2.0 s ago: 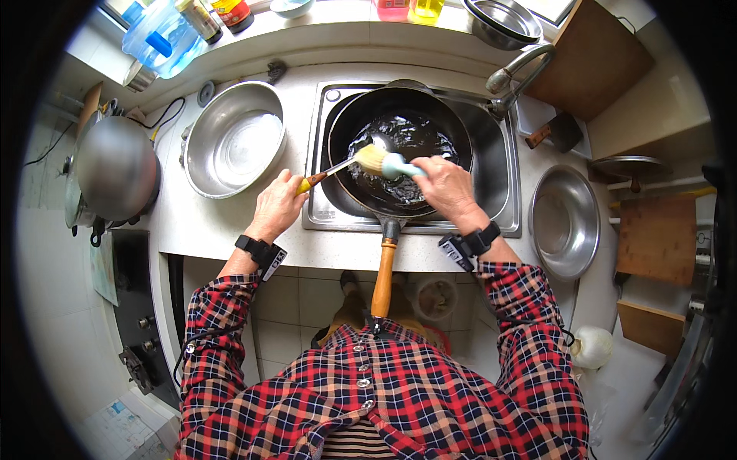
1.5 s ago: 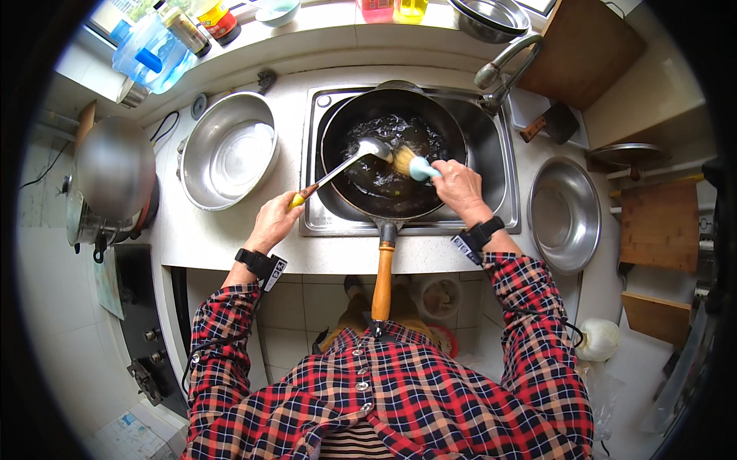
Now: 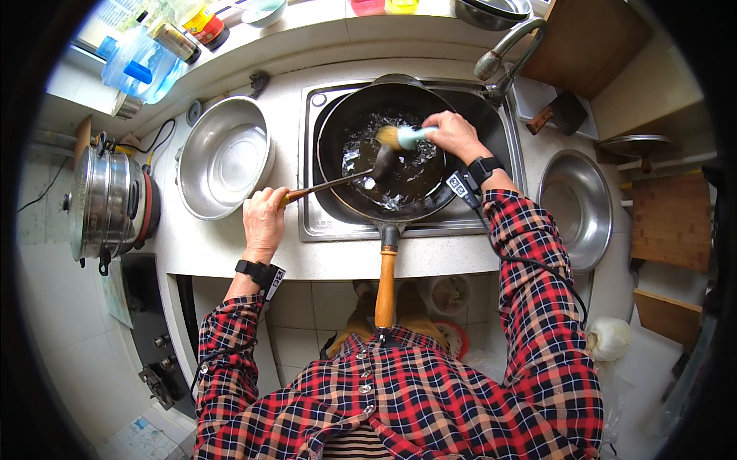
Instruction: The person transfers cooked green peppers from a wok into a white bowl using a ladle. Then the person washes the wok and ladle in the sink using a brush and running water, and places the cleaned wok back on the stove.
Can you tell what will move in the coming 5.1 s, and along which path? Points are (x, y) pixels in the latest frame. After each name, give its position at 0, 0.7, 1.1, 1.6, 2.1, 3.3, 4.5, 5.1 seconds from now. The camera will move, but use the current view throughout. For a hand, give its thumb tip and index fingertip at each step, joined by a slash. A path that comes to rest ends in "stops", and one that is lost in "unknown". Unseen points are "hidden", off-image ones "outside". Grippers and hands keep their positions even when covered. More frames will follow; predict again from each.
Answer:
steel ladle with yellow handle: (335, 183) (331, 174) (327, 183) (328, 191) (221, 194) (230, 186) stops
dish brush with light blue handle: (407, 138) (406, 157) (423, 157) (427, 148) (425, 147) (433, 173) (373, 101) (449, 115)
left hand: (282, 205)/(285, 191) (296, 218)/(294, 204) (295, 238)/(292, 221) (290, 246)/(285, 228) (227, 246)/(229, 240) (401, 289)/(410, 287) (404, 291)/(405, 292) (403, 288)/(410, 288)
right hand: (428, 133)/(426, 126) (440, 164)/(437, 155) (445, 159)/(442, 152) (450, 150)/(451, 143) (446, 153)/(446, 143) (452, 181)/(451, 173) (387, 105)/(389, 99) (474, 114)/(464, 115)

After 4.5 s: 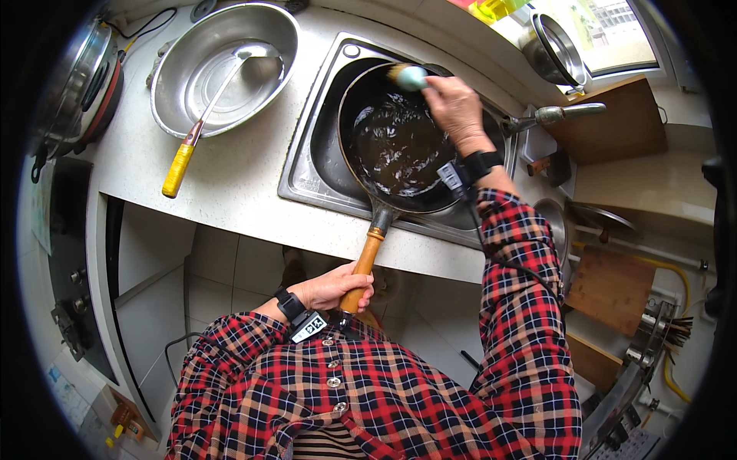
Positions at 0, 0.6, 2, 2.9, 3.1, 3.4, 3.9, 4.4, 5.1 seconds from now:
dish brush with light blue handle: (412, 78) (472, 125) (437, 120) (411, 176) (433, 181) (453, 178) (372, 115) (372, 121) (397, 179)
right hand: (426, 89)/(429, 84) (497, 136)/(487, 133) (452, 130)/(455, 122) (433, 193)/(432, 183) (450, 194)/(451, 184) (471, 185)/(470, 177) (392, 124)/(395, 124) (397, 130)/(396, 129) (420, 196)/(420, 185)

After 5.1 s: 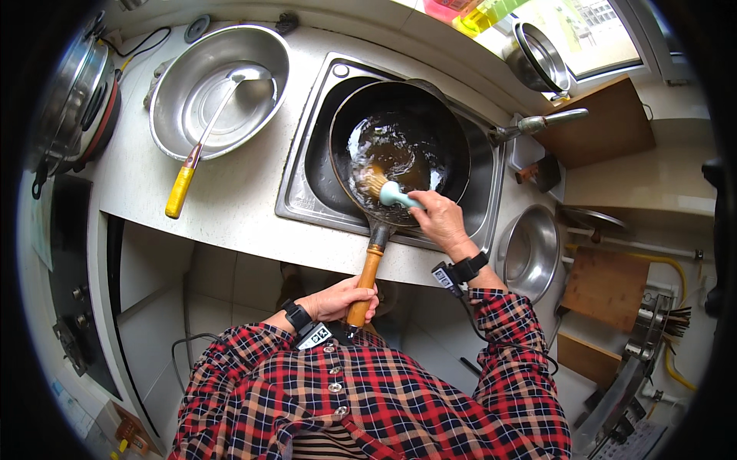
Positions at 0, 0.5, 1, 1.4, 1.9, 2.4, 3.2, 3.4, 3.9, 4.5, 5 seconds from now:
dish brush with light blue handle: (390, 193) (407, 145) (436, 199) (420, 92) (410, 203) (433, 170) (423, 151) (456, 173) (375, 189) (416, 213) (461, 161)
right hand: (412, 209)/(412, 198) (419, 158)/(421, 150) (458, 206)/(456, 198) (433, 95)/(440, 95) (433, 212)/(428, 210) (450, 183)/(451, 174) (437, 173)/(440, 160) (477, 189)/(477, 178) (400, 196)/(404, 192) (441, 205)/(433, 193) (480, 172)/(480, 163)

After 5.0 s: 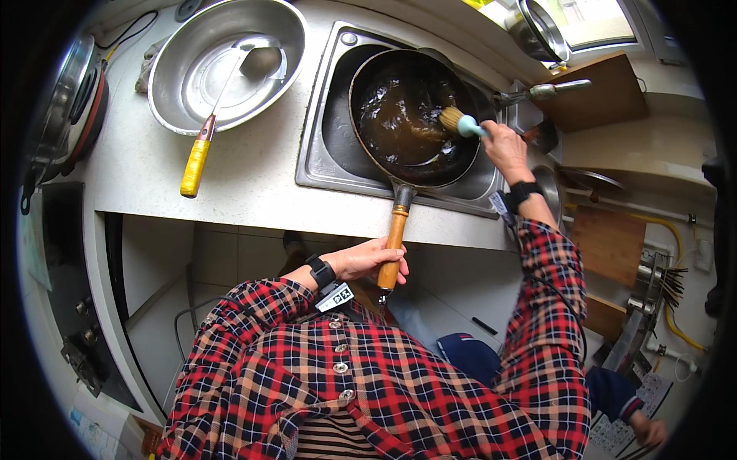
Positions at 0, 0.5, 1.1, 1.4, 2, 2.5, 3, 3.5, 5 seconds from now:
black wok with wooden handle: (415, 120) (408, 123) (400, 115) (396, 118) (390, 119) (391, 115) (388, 116) (380, 113) (367, 110)
dish brush with light blue handle: (466, 125) (388, 87) (366, 129) (436, 107) (375, 84) (374, 117) (411, 124) (383, 160) (415, 141)
left hand: (403, 252)/(405, 253) (394, 256)/(399, 254) (389, 244)/(385, 246) (378, 241)/(373, 240) (368, 238)/(363, 237) (364, 239)/(359, 236) (360, 241)/(354, 237) (340, 235)/(334, 230) (320, 230)/(311, 222)
right hand: (485, 135)/(485, 127) (413, 88)/(413, 82) (384, 138)/(386, 128) (441, 117)/(447, 113) (388, 96)/(390, 88) (377, 138)/(384, 134) (408, 135)/(412, 135) (396, 170)/(394, 165) (407, 151)/(409, 145)

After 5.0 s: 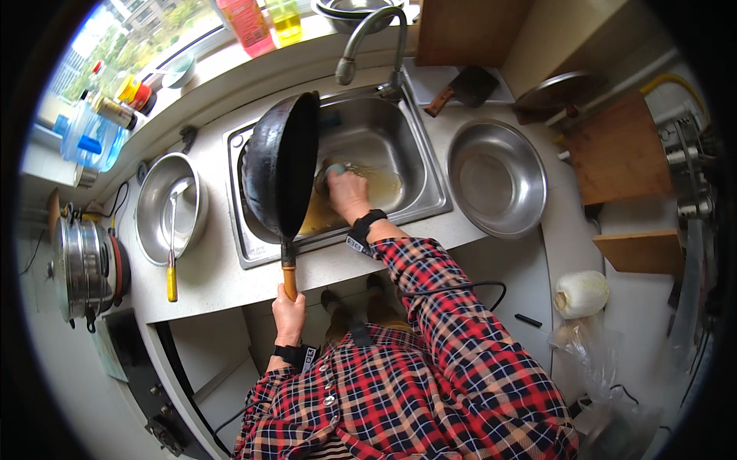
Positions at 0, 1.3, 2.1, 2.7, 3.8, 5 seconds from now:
black wok with wooden handle: (282, 168) (289, 166) (285, 167) (283, 168) (286, 169) (170, 210)
dish brush with light blue handle: (334, 174) (502, 174) (502, 179) (496, 180) (485, 181) (485, 181)
left hand: (299, 294)/(289, 290) (300, 291)/(289, 286) (297, 291)/(286, 286) (296, 290)/(285, 286) (298, 291)/(291, 284) (266, 308)/(266, 314)
right hand: (335, 185)/(334, 178) (505, 204)/(510, 190) (504, 206)/(509, 193) (498, 204)/(502, 192) (390, 253)/(389, 243) (240, 299)/(237, 299)

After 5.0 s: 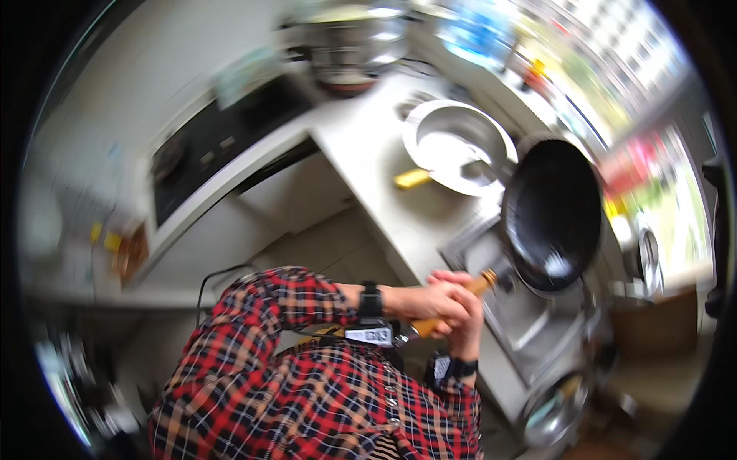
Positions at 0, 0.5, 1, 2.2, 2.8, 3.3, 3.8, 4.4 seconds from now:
black wok with wooden handle: (552, 219) (404, 87) (218, 58) (151, 112) (172, 116) stops
steel ladle with yellow handle: (447, 172) (447, 172) (447, 172) (447, 172) (447, 172) (447, 172) (564, 125) (509, 130)
left hand: (465, 319)/(457, 320) (391, 274)/(391, 275) (304, 224)/(306, 216) (182, 227)/(192, 220) (166, 238)/(189, 209) (241, 256)/(254, 242) (331, 206)/(340, 201) (338, 204)/(347, 198)
right hand: (453, 285)/(439, 274) (366, 242)/(358, 234) (264, 214)/(260, 218) (177, 225)/(179, 232) (234, 181)/(236, 200) (495, 124)/(500, 123) (547, 138)/(552, 134) (492, 128)/(494, 130)

